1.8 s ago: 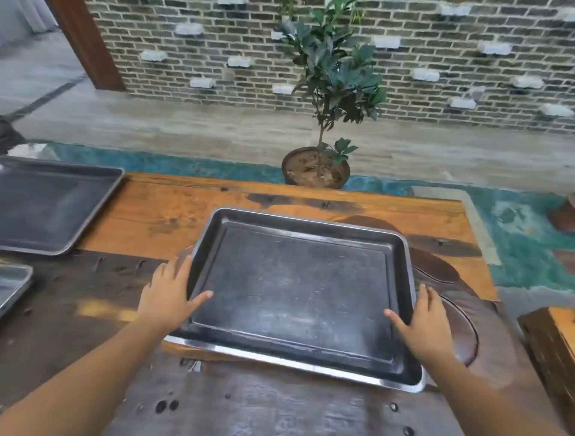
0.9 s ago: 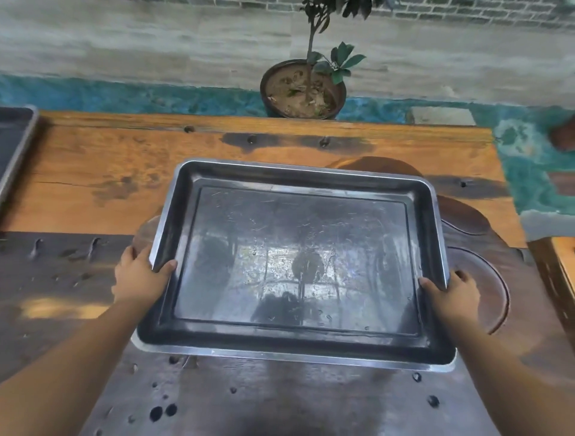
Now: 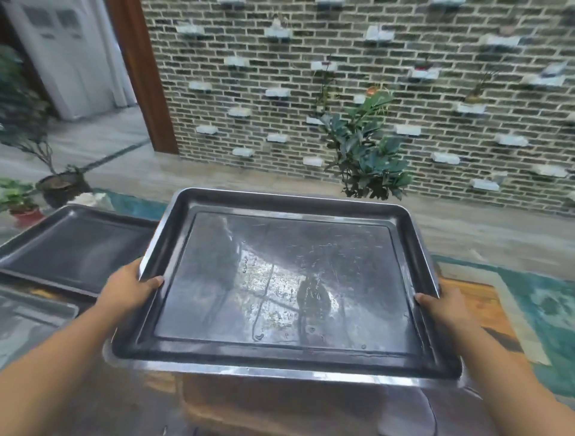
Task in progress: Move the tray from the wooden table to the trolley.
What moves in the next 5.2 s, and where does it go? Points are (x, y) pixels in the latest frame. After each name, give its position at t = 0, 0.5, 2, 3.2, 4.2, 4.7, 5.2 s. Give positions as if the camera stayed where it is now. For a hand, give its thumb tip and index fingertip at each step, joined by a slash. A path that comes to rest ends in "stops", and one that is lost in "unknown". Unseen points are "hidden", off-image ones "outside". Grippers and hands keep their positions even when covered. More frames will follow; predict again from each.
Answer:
dark steel tray: (289, 279) (141, 290) hidden hidden hidden hidden hidden
left hand: (162, 280)/(156, 270) outside unknown
right hand: (416, 298)/(420, 292) (292, 264)/(292, 256) outside unknown

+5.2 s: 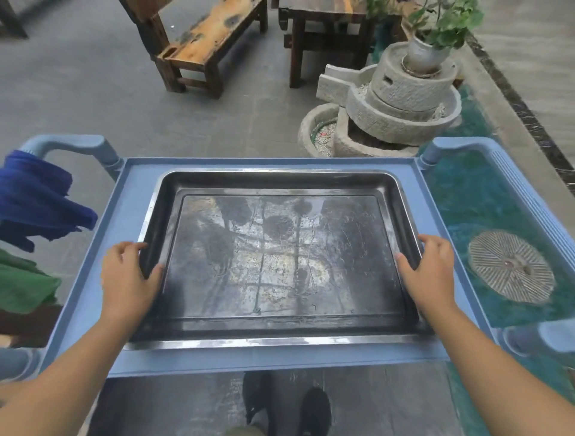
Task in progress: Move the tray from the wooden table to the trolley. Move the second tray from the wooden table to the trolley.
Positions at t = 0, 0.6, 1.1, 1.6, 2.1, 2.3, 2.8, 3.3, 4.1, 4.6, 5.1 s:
dark steel tray: (281, 255) (279, 252) (269, 254) (256, 258) (255, 258) (256, 255) (262, 253) (258, 257) (246, 248) (246, 248) hidden
left hand: (162, 265)/(144, 247) (240, 354)/(236, 295) (250, 350)/(235, 297) (259, 352)/(236, 302) (260, 347)/(236, 301) (259, 347)/(235, 301) (260, 349)/(236, 300) (248, 306)/(230, 298) (312, 224)/(308, 215) (524, 406)/(522, 384) unknown
right hand: (398, 254)/(418, 239) (326, 346)/(334, 290) (328, 336)/(331, 279) (334, 327)/(328, 272) (333, 319)/(328, 266) (333, 319)/(327, 266) (335, 322)/(327, 267) (330, 317)/(330, 272) (410, 254)/(417, 239) outside unknown

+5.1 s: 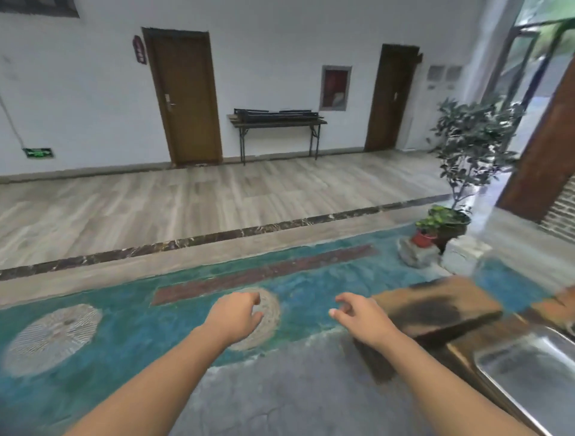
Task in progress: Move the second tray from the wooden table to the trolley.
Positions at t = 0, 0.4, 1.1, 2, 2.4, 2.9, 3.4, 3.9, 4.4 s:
shiny wet steel tray: (537, 382) (537, 382) (537, 382) (537, 382) outside outside outside outside outside
left hand: (262, 308)/(259, 298) (460, 324)/(449, 316) outside (543, 361)/(527, 348) (521, 366)/(499, 333) (512, 357)/(489, 337) (525, 351)/(509, 343) outside/(568, 301) outside
right hand: (330, 311)/(335, 301) (557, 365)/(557, 359) outside outside outside outside outside outside outside

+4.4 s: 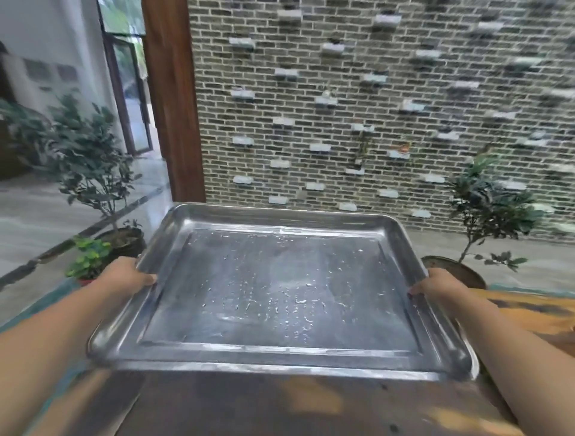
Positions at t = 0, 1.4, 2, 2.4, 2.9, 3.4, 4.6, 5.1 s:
shiny wet steel tray: (283, 289) (134, 349) hidden hidden hidden hidden hidden hidden
left hand: (157, 281)/(148, 282) outside unknown
right hand: (412, 296)/(417, 290) (275, 292)/(280, 282) outside outside unknown

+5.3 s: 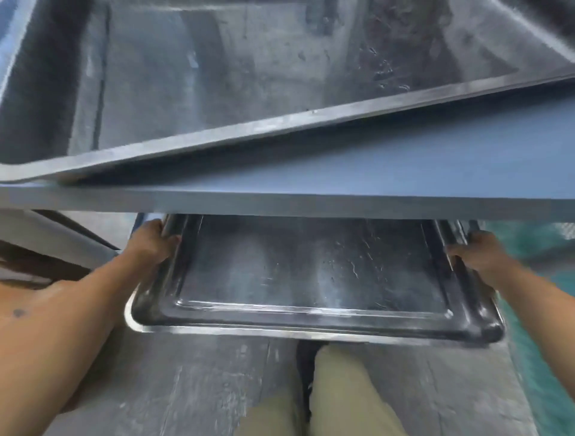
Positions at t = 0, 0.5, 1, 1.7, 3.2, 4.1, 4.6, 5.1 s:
shiny wet steel tray: (313, 265) (314, 205) (312, 208) (304, 237) (288, 232) (295, 223) (244, 274) (244, 274)
left hand: (176, 238)/(166, 239) (192, 193)/(180, 184) (199, 194)/(188, 190) (268, 253)/(263, 219) (292, 267)/(270, 243) (292, 267)/(267, 243) (252, 332)/(244, 287) outside/(124, 396)
right hand: (447, 251)/(466, 251) (427, 196)/(444, 190) (424, 201)/(436, 197) (351, 259)/(359, 224) (348, 252)/(358, 226) (349, 248)/(356, 224) (400, 316)/(410, 288) outside/(415, 325)

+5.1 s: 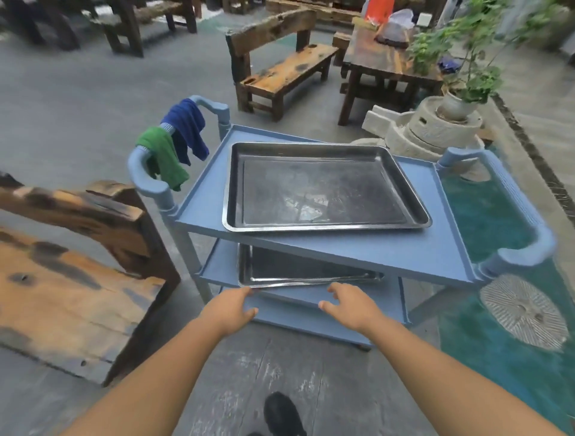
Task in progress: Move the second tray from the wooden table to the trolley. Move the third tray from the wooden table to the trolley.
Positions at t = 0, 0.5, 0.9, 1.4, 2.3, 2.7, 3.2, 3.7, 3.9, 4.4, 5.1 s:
left hand: (257, 308)/(251, 291) outside outside unknown
right hand: (319, 300)/(329, 287) (132, 373)/(137, 346) outside unknown

